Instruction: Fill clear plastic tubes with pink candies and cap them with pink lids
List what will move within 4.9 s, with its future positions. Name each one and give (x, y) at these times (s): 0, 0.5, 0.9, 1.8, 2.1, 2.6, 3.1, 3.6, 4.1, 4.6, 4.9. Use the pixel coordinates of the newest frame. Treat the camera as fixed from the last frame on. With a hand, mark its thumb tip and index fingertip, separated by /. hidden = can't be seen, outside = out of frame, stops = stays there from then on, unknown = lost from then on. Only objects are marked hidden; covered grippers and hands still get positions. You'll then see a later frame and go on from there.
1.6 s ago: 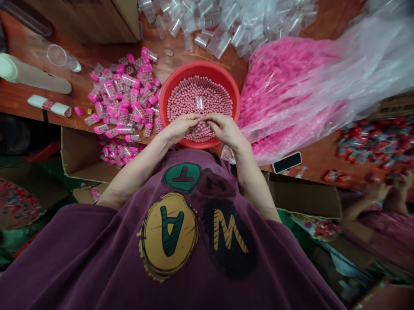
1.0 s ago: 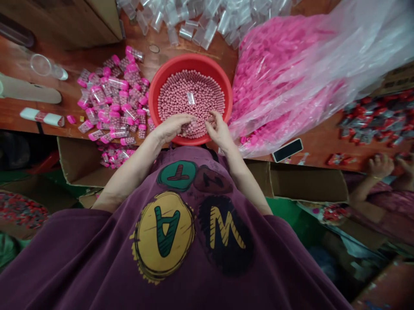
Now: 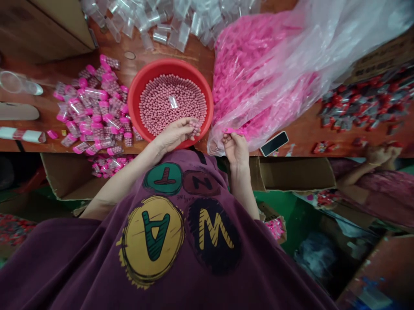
clear plastic tube: (195, 128) (181, 117) (177, 117) (174, 115) (174, 120) (176, 121) (175, 118) (175, 121) (174, 130) hidden hidden
pink plastic lid: (229, 132) (187, 114) (181, 113) (177, 111) (177, 116) (178, 117) (178, 113) (178, 116) (175, 127) hidden hidden
clear plastic tube: (173, 102) (173, 102) (173, 102) (173, 102) (173, 102) (173, 102) (173, 102) (173, 102) (173, 102) (174, 101) (160, 108)
left hand: (195, 128)/(198, 121) (187, 119)/(187, 112) (184, 116)/(184, 113) (182, 108)/(181, 111) (181, 117)/(180, 116) (178, 117)/(180, 116) (177, 120)/(178, 112) (178, 117)/(180, 113) (176, 123)/(176, 126) unknown
right hand: (231, 129)/(232, 134) (189, 113)/(195, 113) (183, 112)/(186, 112) (181, 122)/(177, 109) (186, 111)/(189, 105) (174, 132)/(174, 109) (172, 125)/(176, 103) (173, 131)/(175, 108) (170, 138)/(170, 121) (175, 107)/(173, 99) (166, 115)/(162, 104)

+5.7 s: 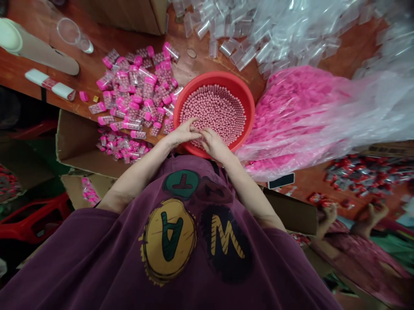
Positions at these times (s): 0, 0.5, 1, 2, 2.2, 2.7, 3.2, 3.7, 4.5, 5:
clear plastic tube: (197, 129) (181, 121) (207, 117) (225, 137) (225, 136) (224, 137) (225, 137) (230, 141) (232, 145) (233, 149)
left hand: (199, 136)/(200, 120) (184, 123)/(185, 118) (203, 116)/(204, 113) (218, 130)/(222, 134) (217, 130)/(221, 133) (218, 133)/(222, 134) (218, 131)/(222, 131) (224, 131)/(229, 136) (219, 138)/(220, 137) (223, 142)/(220, 143)
right hand: (202, 139)/(197, 131) (195, 124)/(193, 118) (208, 123)/(208, 120) (220, 140)/(219, 131) (217, 139)/(220, 133) (222, 132)/(221, 130) (225, 133)/(221, 133) (234, 137)/(227, 136) (246, 159)/(243, 159) (247, 141)/(248, 141)

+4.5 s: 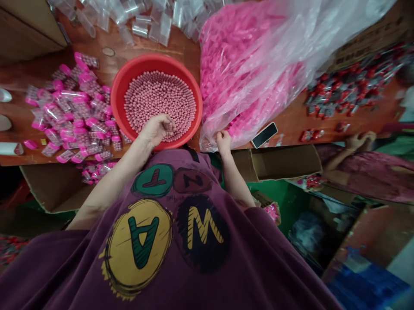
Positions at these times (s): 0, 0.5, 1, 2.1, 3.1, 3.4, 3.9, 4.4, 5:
clear plastic tube: (169, 126) (171, 130) (169, 132) (179, 122) (143, 114) (154, 118) (160, 119) (160, 123) (158, 126)
pink plastic lid: hidden hidden hidden (191, 123) (163, 117) (165, 108) (162, 113) (162, 118) (160, 122)
small stack of pink lids: hidden hidden hidden (194, 136) (157, 109) stops
left hand: (168, 124)/(168, 123) (175, 126)/(173, 128) (173, 125)/(172, 127) (194, 128)/(183, 121) (157, 109)/(145, 110) (165, 119)/(158, 114) (166, 116)/(167, 115) (165, 115)/(166, 118) (161, 119)/(163, 122)
right hand: (217, 131)/(216, 133) (210, 113)/(213, 114) (232, 130)/(231, 126) (191, 124)/(187, 116) (154, 127)/(155, 116) (165, 110)/(163, 105) (164, 113)/(163, 109) (168, 120)/(159, 117) (173, 111)/(181, 105)

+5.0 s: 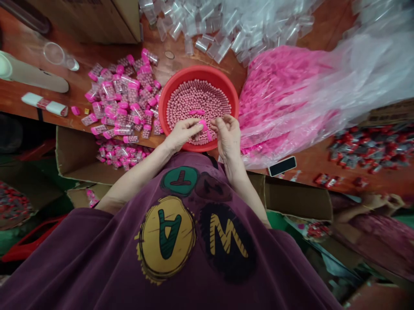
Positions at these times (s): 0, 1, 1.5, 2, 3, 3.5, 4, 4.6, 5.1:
handful of clear plastic tubes: hidden hidden hidden hidden hidden (221, 53) (232, 21) (202, 98) (202, 98)
left hand: (207, 122)/(204, 126) (209, 122)/(208, 126) (201, 129)/(202, 128) unknown
right hand: (218, 118)/(223, 116) (195, 137)/(203, 114) (193, 138)/(192, 127) (198, 115)/(196, 112) (236, 79)/(229, 85) (226, 45)/(228, 53) (229, 33)/(227, 33) unknown

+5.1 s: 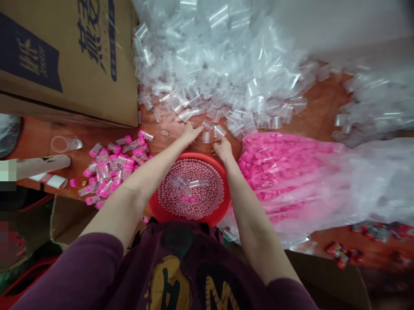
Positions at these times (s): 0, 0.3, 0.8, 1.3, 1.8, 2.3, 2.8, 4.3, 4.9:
handful of clear plastic tubes: (212, 133) (221, 126) (201, 171) (185, 182) stops
left hand: (204, 125)/(198, 127) (219, 122)/(213, 121) (200, 163)/(207, 164) (171, 196)/(179, 191) (173, 90)/(162, 81) (202, 114)/(199, 96) (193, 138)/(196, 132) (173, 224)/(166, 221) (171, 217)/(167, 220)
right hand: (213, 143)/(213, 139) (216, 135)/(223, 126) (209, 171)/(207, 152) (224, 122)/(238, 112) (249, 77)/(275, 55) (218, 111)/(223, 104) (218, 148)/(218, 139) (177, 236)/(183, 228) (184, 235)/(188, 224)

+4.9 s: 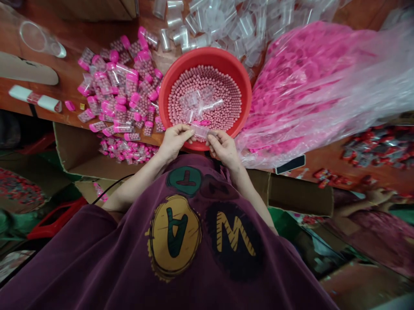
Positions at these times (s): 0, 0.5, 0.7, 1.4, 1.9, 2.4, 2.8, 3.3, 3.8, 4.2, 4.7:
small stack of pink lids: (201, 123) (201, 123) (201, 123) (201, 123) (201, 123) (201, 123) (201, 123) (201, 123) (201, 123) (203, 125) (227, 100)
clear plastic tube: hidden hidden hidden hidden (209, 95) (216, 111) (211, 113) (209, 119) (198, 116) (195, 113) (204, 112)
left hand: (193, 127)/(189, 131) (187, 134)/(186, 134) (200, 123)/(200, 121) (201, 114)/(206, 110) (209, 107)/(211, 108) (216, 117)/(222, 108) (217, 111)/(222, 110) (210, 113)/(213, 117) (200, 120)/(202, 112) (193, 112)/(195, 105) (202, 112)/(211, 106)
right hand: (211, 135)/(210, 136) (203, 136)/(200, 127) (216, 115)/(216, 100) (208, 120)/(209, 119) (200, 141)/(198, 135) (210, 139)/(206, 136) (231, 114)/(225, 107) (214, 121)/(210, 117) (218, 116)/(217, 118) (204, 124)/(204, 120) (222, 111)/(223, 106)

